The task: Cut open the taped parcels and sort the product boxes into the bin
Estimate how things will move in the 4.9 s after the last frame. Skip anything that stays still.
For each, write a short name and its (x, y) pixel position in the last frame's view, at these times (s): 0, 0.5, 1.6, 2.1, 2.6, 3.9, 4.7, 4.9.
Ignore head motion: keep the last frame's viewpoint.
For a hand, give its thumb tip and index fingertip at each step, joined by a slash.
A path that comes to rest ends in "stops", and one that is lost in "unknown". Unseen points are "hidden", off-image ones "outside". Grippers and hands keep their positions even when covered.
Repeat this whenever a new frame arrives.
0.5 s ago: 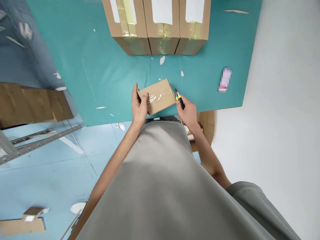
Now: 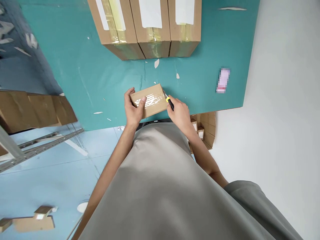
small brown cardboard parcel: (150, 101) (149, 101) (149, 103) (150, 103) (151, 103) (147, 103) (156, 95) (154, 93)
black and yellow utility knife: (169, 101) (168, 102) (190, 94) (188, 96) stops
left hand: (146, 99)/(134, 87) (145, 99)/(134, 88) (137, 108)/(129, 104) (138, 111)/(135, 103) (137, 109)/(138, 101) (131, 105)/(132, 103) (134, 103)/(136, 96) (128, 98)/(138, 96)
right hand: (170, 104)/(167, 96) (169, 104)/(165, 100) (187, 93)/(194, 87) (166, 99)/(161, 93) (173, 100)/(167, 97) (172, 110)/(169, 108) (170, 106)/(171, 101) (171, 101)/(172, 101)

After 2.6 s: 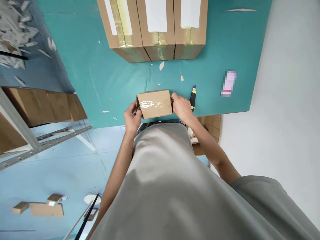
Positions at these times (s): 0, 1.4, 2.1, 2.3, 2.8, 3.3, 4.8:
small brown cardboard parcel: (154, 104) (151, 104) (160, 96) (158, 95) (157, 96) (153, 96) (145, 98)
left hand: (140, 110)/(142, 102) (135, 106)/(137, 104) (138, 103)/(141, 97) (132, 99)/(143, 98) (140, 97)/(146, 100) (145, 103)/(139, 100) (108, 90)/(126, 91)
right hand: (176, 103)/(170, 99) (175, 112)/(172, 110) (173, 108)/(174, 103) (173, 104)/(175, 103) (163, 99)/(170, 101) unknown

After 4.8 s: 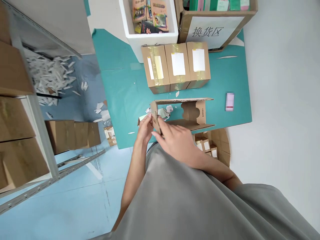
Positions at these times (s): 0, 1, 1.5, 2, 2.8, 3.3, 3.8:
small brown cardboard parcel: (180, 115) (177, 109) (192, 113) (215, 118) (220, 196) (197, 221) (183, 239)
left hand: (152, 112)/(158, 113) (159, 122)/(155, 117) (185, 122)/(172, 112) (202, 130)/(193, 116) (208, 186)/(205, 174) (199, 211)/(203, 202) (188, 232)/(193, 230)
right hand: (154, 131)/(153, 118) (193, 135)/(190, 124) (211, 111)/(209, 118) unknown

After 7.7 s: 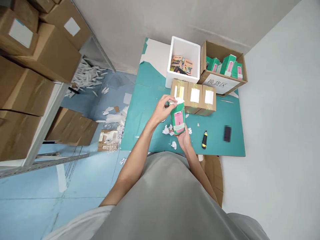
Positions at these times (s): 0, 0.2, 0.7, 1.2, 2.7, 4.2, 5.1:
green and pink product box: (178, 118) (180, 116) (184, 114) (195, 116) (203, 121) (186, 117) (187, 121)
left hand: (175, 104)/(177, 103) (177, 103)/(178, 105) (182, 118)/(178, 112) (198, 130)/(192, 124) (205, 132)/(198, 125) (182, 132)/(179, 126) (184, 132)/(182, 130)
right hand: (185, 124)/(179, 120) (179, 127)/(185, 119) (181, 127)/(182, 124) (194, 127)/(191, 128) (202, 126)/(203, 121) (186, 122)/(191, 115) (189, 120)/(196, 114)

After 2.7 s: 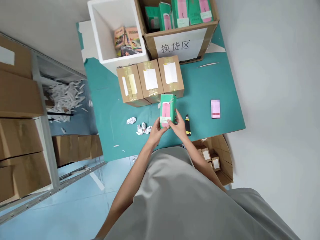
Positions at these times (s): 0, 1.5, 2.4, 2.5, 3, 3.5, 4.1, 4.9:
green and pink product box: (167, 111) (141, 116) (146, 119) (147, 118) (151, 119) (151, 124) (157, 119) (170, 106)
left hand: (170, 126)/(165, 117) (137, 137)/(138, 129) (141, 136)/(144, 131) (144, 137)/(146, 129) (145, 136)/(142, 128) (145, 143)/(144, 132) (149, 136)/(143, 130) (171, 118)/(162, 112)
right hand: (166, 119)/(173, 108) (137, 125)/(149, 110) (140, 120)/(156, 105) (140, 120)/(155, 105) (147, 118)/(163, 102) (146, 116)/(160, 99) (165, 106)/(165, 104) (178, 94)/(177, 90)

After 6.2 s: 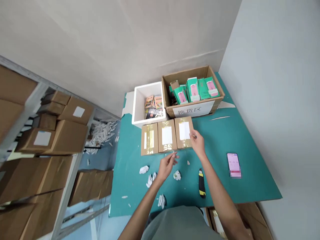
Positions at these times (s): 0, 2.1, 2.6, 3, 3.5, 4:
crumpled white packing paper: (154, 180) (146, 182) (100, 205) (107, 196) hidden hidden
left hand: (176, 155)/(176, 152) (147, 195)/(147, 175) unknown
right hand: (190, 133)/(189, 130) (148, 193)/(150, 174) (104, 214)/(107, 193) (123, 208)/(125, 198) (175, 180)/(180, 172) (183, 141)/(197, 134)

